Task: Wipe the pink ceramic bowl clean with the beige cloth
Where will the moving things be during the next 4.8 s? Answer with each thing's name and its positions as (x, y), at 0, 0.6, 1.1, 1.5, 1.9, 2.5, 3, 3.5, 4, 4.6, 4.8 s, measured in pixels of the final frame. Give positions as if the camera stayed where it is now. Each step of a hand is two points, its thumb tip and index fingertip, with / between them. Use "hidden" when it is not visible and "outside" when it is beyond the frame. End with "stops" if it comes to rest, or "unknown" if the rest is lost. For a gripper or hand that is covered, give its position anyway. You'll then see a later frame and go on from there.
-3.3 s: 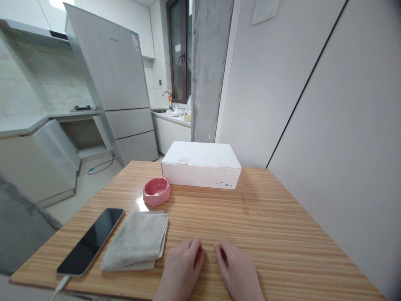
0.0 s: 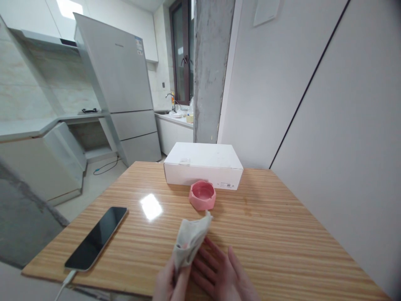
pink ceramic bowl: (202, 195) (203, 195) (206, 194) (208, 212) (204, 215) (195, 226) (204, 203) (198, 224) (204, 211) (206, 213) (213, 204)
beige cloth: (190, 239) (256, 198) (223, 192) (226, 207) (216, 211) (210, 232) (216, 212) (212, 229) (217, 222) (219, 219) (226, 215)
left hand: (188, 260)/(191, 246) (209, 207)/(195, 178) (215, 205)/(203, 182) (202, 188)/(216, 192) (205, 194)/(206, 199) (207, 199)/(211, 210) (205, 197)/(209, 190) (205, 198)/(212, 212) (201, 194)/(211, 203) (205, 197)/(217, 205) (208, 201)/(219, 202)
right hand: (230, 248)/(206, 243) (261, 192)/(263, 189) (219, 193)/(219, 189) (223, 208)/(220, 199) (216, 228)/(206, 212) (209, 238)/(199, 238) (214, 221)/(206, 214) (212, 235)/(208, 237) (217, 228)/(211, 228) (217, 227)/(211, 224) (222, 223)/(216, 220)

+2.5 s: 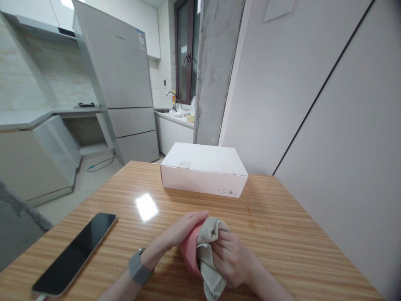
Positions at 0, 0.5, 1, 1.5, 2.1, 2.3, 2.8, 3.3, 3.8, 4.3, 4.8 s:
pink ceramic bowl: (193, 247) (204, 216) (196, 242) (205, 226) (207, 229) (215, 219) (202, 238) (204, 237) (206, 236) (213, 222) (204, 235)
beige cloth: (211, 253) (218, 227) (213, 250) (220, 241) (222, 237) (229, 232) (218, 248) (227, 234) (222, 247) (229, 235) (220, 246)
left hand: (208, 212)/(212, 225) (205, 209)/(210, 200) (205, 210)/(212, 226) (201, 204)/(212, 216) (206, 209)/(219, 218) (209, 215)/(221, 215) (207, 210)/(215, 220) unknown
right hand: (209, 262)/(196, 260) (215, 239)/(206, 228) (213, 258)/(207, 258) (219, 249)/(212, 247) (219, 247)/(211, 242) (225, 243)/(218, 237) (215, 257)/(211, 254) (224, 245)/(214, 236) (222, 258)/(213, 251) (229, 247)/(218, 240) (221, 256)/(214, 250)

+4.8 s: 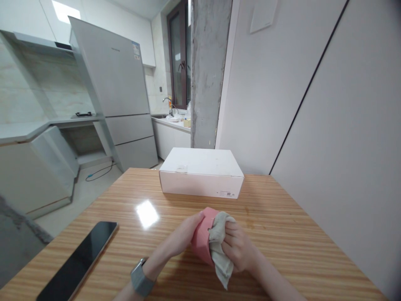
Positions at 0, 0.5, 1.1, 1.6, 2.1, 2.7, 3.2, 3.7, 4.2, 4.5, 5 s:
pink ceramic bowl: (204, 235) (213, 221) (208, 228) (199, 236) (212, 222) (204, 226) (202, 230) (200, 219) (205, 233) (206, 233) (211, 229)
beige cloth: (219, 245) (229, 236) (223, 241) (215, 250) (225, 237) (218, 238) (213, 246) (229, 209) (222, 213) (219, 212) (225, 210)
left hand: (204, 209)/(213, 219) (204, 210)/(215, 214) (207, 212)/(218, 221) (204, 208)/(211, 219) (207, 216)/(211, 216) (203, 210)/(212, 218) (205, 210)/(212, 213) (188, 199)/(199, 200) (195, 204)/(206, 212) (197, 203)/(210, 210) (199, 205)/(214, 218)
right hand: (220, 254)/(214, 250) (226, 246)/(221, 242) (224, 245)/(222, 249) (217, 256)/(213, 257) (224, 244)/(218, 243) (218, 245)/(214, 246) (215, 249)/(208, 246) (227, 222)/(223, 205) (219, 210)/(210, 212) (222, 208)/(214, 206) (226, 206)/(219, 204)

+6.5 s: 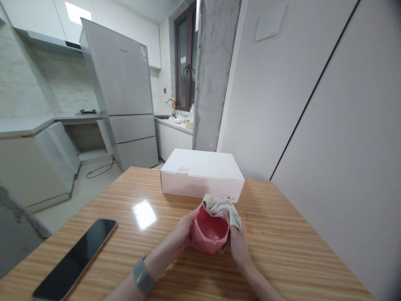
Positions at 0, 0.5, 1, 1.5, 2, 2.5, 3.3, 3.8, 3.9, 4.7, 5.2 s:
pink ceramic bowl: (210, 231) (213, 233) (209, 221) (212, 239) (212, 225) (211, 228) (209, 221) (212, 234) (212, 233) (210, 235) (213, 225)
left hand: (200, 209)/(209, 214) (199, 207)/(214, 216) (200, 208)/(210, 204) (199, 213)/(207, 224) (200, 210)/(210, 212) (199, 209)/(211, 219) (200, 209)/(209, 211) (200, 210)/(212, 216) (202, 213)/(210, 220) (199, 210)/(211, 214) (203, 215)/(210, 213)

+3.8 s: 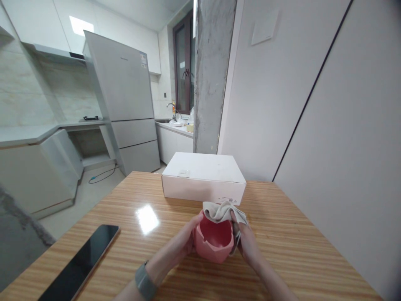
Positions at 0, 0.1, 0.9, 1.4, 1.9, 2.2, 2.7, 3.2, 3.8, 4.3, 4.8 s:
pink ceramic bowl: (214, 238) (214, 237) (212, 239) (214, 229) (210, 232) (215, 232) (210, 226) (207, 220) (209, 222) (205, 220) (213, 221)
left hand: (201, 214)/(214, 220) (203, 217)/(212, 224) (201, 214)/(213, 217) (205, 219)/(212, 217) (198, 213)/(203, 219) (202, 215)/(208, 219) (200, 213)/(202, 217) (215, 236)/(199, 202) (197, 214)/(207, 212) (195, 209)/(199, 210) (206, 220)/(206, 209)
right hand: (231, 214)/(225, 209) (229, 213)/(224, 209) (227, 215)/(220, 214) (230, 218)/(223, 213) (225, 219)/(220, 215) (232, 217)/(225, 212) (226, 222)/(223, 212) (233, 211)/(225, 207) (231, 209)/(216, 205) (222, 226)/(218, 219) (235, 208)/(223, 205)

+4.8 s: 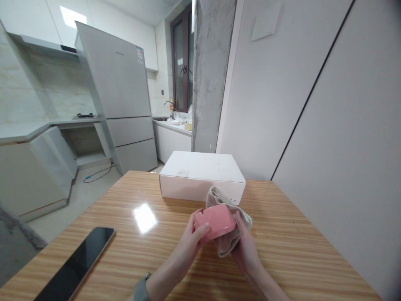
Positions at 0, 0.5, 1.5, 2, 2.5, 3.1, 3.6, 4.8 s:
pink ceramic bowl: (214, 222) (211, 221) (209, 222) (214, 226) (205, 223) (214, 232) (208, 225) (214, 226)
beige cloth: (231, 217) (230, 217) (228, 220) (226, 211) (227, 219) (227, 210) (227, 220) (233, 219)
left hand: (207, 222)/(206, 209) (200, 214)/(194, 202) (199, 214)/(193, 205) (205, 222)/(201, 207) (205, 221)/(189, 200) (211, 229)/(202, 204) (198, 212)/(194, 203) (201, 217)/(195, 201)
right hand: (237, 209)/(224, 206) (229, 219)/(224, 214) (230, 216)/(224, 211) (230, 209)/(219, 205) (229, 220)/(220, 214) (232, 210)/(218, 209) (225, 227)/(223, 219) (234, 212)/(226, 209)

